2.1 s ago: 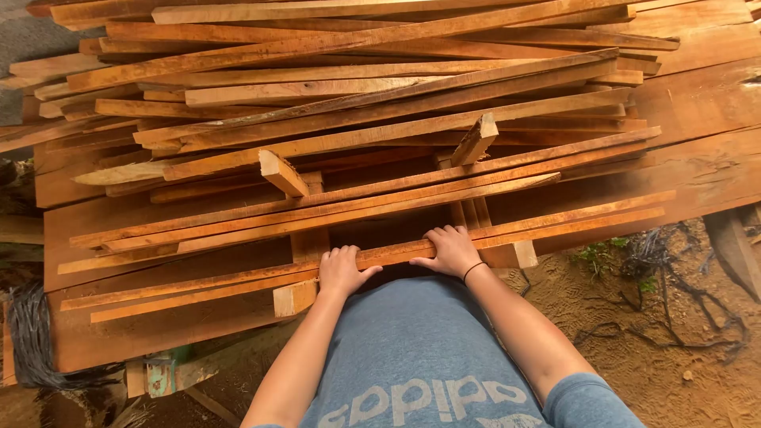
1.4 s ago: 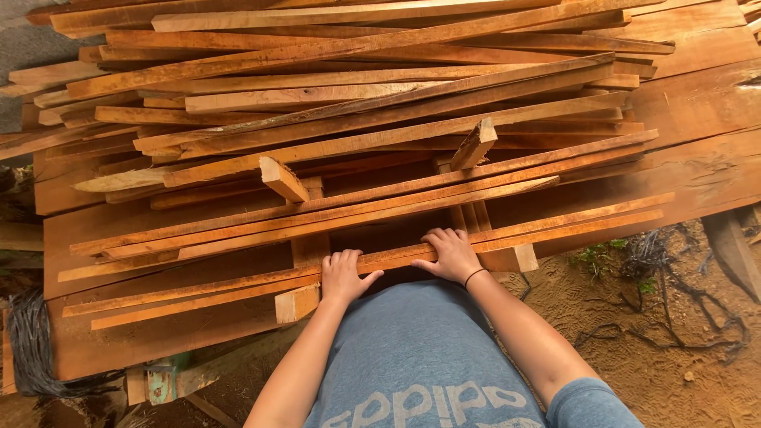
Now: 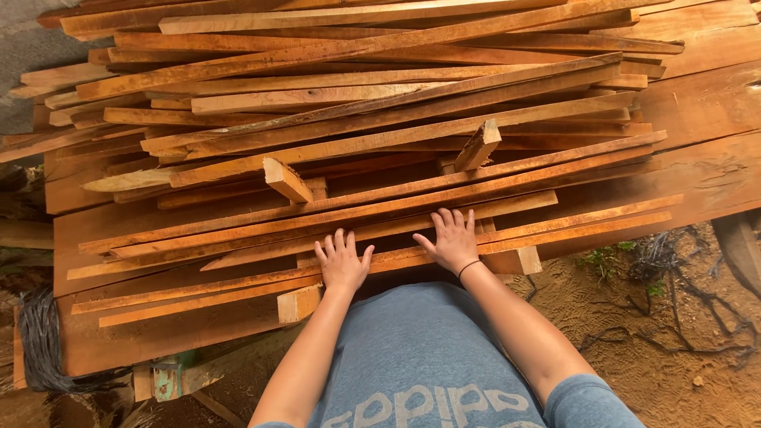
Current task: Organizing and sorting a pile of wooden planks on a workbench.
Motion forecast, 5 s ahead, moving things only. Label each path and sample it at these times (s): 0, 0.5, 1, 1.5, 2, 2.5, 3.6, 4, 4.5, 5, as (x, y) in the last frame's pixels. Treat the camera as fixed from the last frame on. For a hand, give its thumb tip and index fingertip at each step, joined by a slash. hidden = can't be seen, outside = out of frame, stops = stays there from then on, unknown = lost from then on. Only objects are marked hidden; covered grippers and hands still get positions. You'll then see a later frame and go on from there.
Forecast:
long pointed wooden slat: (361, 222) (361, 222) (361, 222) (361, 222) (361, 222) (361, 222) (361, 222) (367, 230) (376, 236) (382, 236)
left hand: (371, 247)/(350, 234) (369, 248)/(350, 238) (367, 252)/(354, 245) (367, 244)/(354, 237) (380, 251)/(361, 245) (370, 246)/(357, 238) (375, 242)/(359, 226) (376, 250)/(359, 234) stops
right hand: (416, 236)/(434, 216) (417, 237)/(435, 225) (419, 245)/(432, 230) (417, 233)/(431, 224) (413, 243)/(429, 235) (416, 239)/(429, 225) (410, 238)/(421, 210) (405, 232)/(422, 213) (408, 232)/(428, 221) (411, 235)/(427, 224)

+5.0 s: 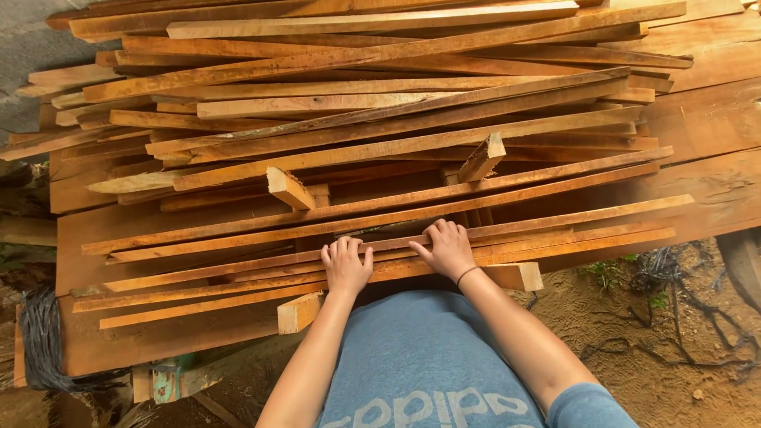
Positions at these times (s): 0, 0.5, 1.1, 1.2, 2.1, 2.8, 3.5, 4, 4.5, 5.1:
long pointed wooden slat: (383, 246) (382, 255) (386, 270) (387, 269) (391, 275) stops
orange wooden slat: (385, 219) (385, 219) (385, 219) (385, 219) (385, 219) (385, 219) (385, 219) (381, 222) (384, 232) (388, 250)
left hand: (369, 249)/(359, 243) (371, 268)/(364, 251) (374, 285)/(370, 271) (373, 282)/(366, 282) (380, 256)/(371, 261) (365, 255)/(361, 259) (369, 248)/(364, 264) (378, 250)/(361, 224) (378, 248)/(361, 231) (376, 246)/(365, 243)
right hand: (412, 246)/(428, 235) (420, 261)/(424, 240) (426, 278)/(425, 259) (425, 277)/(425, 256) (414, 256)/(419, 250) (418, 254)/(424, 244) (418, 253)/(427, 254) (414, 240)/(426, 210) (415, 240)/(422, 221) (413, 243)/(425, 235)

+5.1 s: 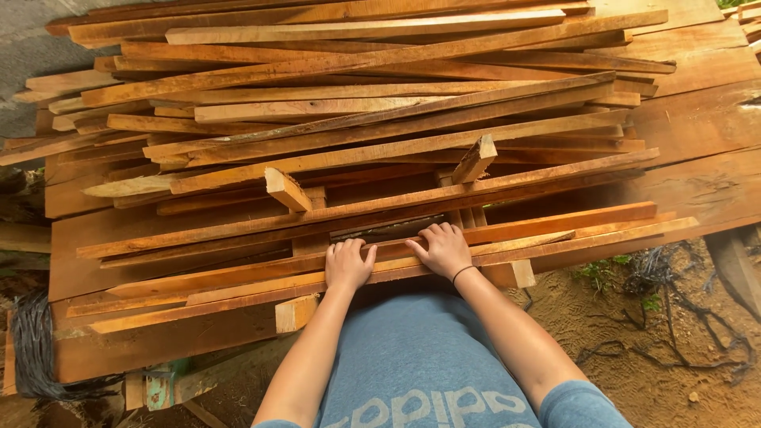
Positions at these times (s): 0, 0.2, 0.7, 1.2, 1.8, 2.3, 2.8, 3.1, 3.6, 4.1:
dark reddish wooden slat: (376, 222) (376, 222) (376, 222) (376, 222) (376, 222) (376, 222) (377, 222) (377, 222) (377, 231) (381, 239)
left hand: (374, 247)/(362, 244) (369, 249)/(363, 246) (371, 246)/(362, 247) (372, 246)/(357, 237) (376, 247)/(358, 240) (373, 251)/(364, 256) (376, 249)/(356, 227) stops
right hand: (410, 243)/(422, 236) (416, 240)/(422, 234) (409, 242)/(422, 236) (406, 240)/(423, 220) (407, 234)/(423, 233) (412, 243)/(426, 249) (413, 237)/(418, 213) (410, 238)/(420, 212) (408, 238)/(423, 216) (411, 239)/(422, 223)

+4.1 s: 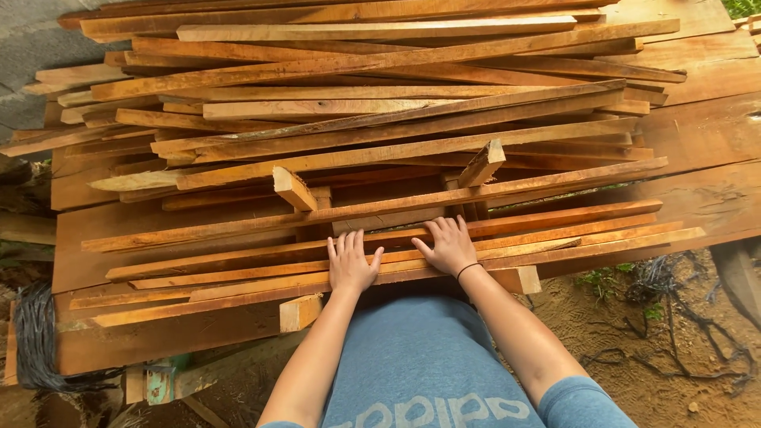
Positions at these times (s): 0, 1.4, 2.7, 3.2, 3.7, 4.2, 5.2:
dark reddish wooden slat: (385, 240) (392, 258) stops
long golden-brown wooden slat: (378, 207) (378, 207) (385, 206) (387, 208) (389, 205) (382, 213) (390, 223)
left hand: (381, 249)/(360, 232) (369, 256)/(367, 259) (371, 241)/(361, 220) (374, 240)/(355, 215) stops
right hand: (415, 242)/(427, 226) (417, 257)/(427, 247) (417, 233)/(426, 201) (414, 234)/(429, 198) (416, 230)/(428, 196) (423, 225)/(428, 199) (421, 222)/(431, 208)

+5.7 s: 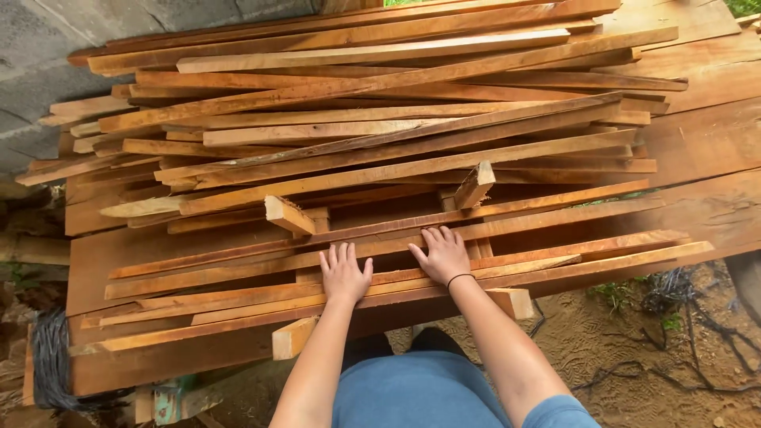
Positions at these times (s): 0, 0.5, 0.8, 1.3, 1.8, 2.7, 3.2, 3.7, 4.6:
long golden-brown wooden slat: (385, 246) (379, 260) (382, 260) (387, 261) (386, 269) (390, 268) (389, 268) (389, 268) hidden
long reddish-brown wooden slat: (383, 227) (383, 227) (383, 227) (383, 227) (383, 227) (383, 227) (379, 236) (382, 259) (386, 255)
left hand: (369, 262)/(351, 247) (365, 265)/(354, 256) (360, 266)/(351, 255) (361, 264)/(350, 256) (361, 265)/(352, 260) (349, 259)/(348, 270) (366, 262)/(337, 236) (366, 261)/(345, 252) (358, 259)/(345, 245)
right hand: (410, 246)/(424, 233) (412, 251)/(425, 249) (412, 250)/(425, 243) (414, 247)/(425, 249) (421, 248)/(433, 257) (410, 256)/(420, 263) (400, 256)/(417, 224) (403, 256)/(417, 244) (404, 258)/(416, 246)

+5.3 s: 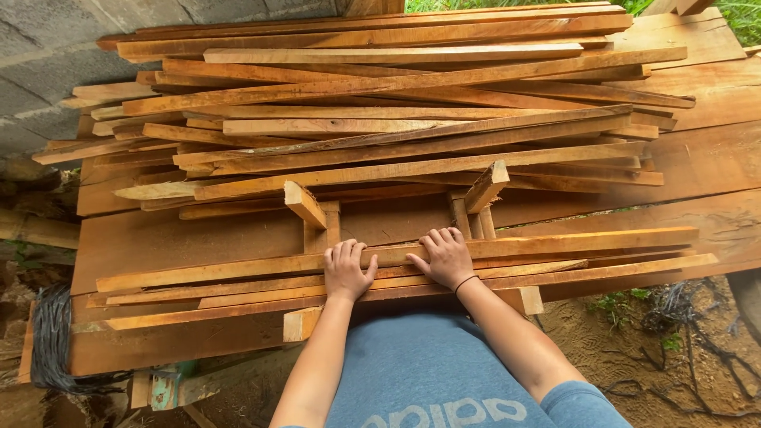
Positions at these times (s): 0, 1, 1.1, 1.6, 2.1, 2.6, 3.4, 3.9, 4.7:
long reddish-brown wooden slat: (397, 254) (396, 259) (398, 257) (398, 260) (397, 260) (397, 258) (395, 261) (387, 261) (381, 265)
left hand: (375, 258)/(364, 246) (368, 257)/(362, 256) (369, 254)/(365, 252) (368, 256)/(364, 261) (370, 258)/(366, 262) (379, 251)/(370, 264) (380, 258)/(378, 262) (352, 315)/(374, 308) (367, 304)/(384, 295)
right hand: (410, 255)/(422, 242) (410, 259)/(418, 249) (410, 260)/(417, 248) (408, 264)/(419, 254) (418, 304)/(405, 249) (422, 298)/(407, 250) (421, 303)/(406, 252) (417, 294)/(405, 249) (424, 300)/(408, 250)

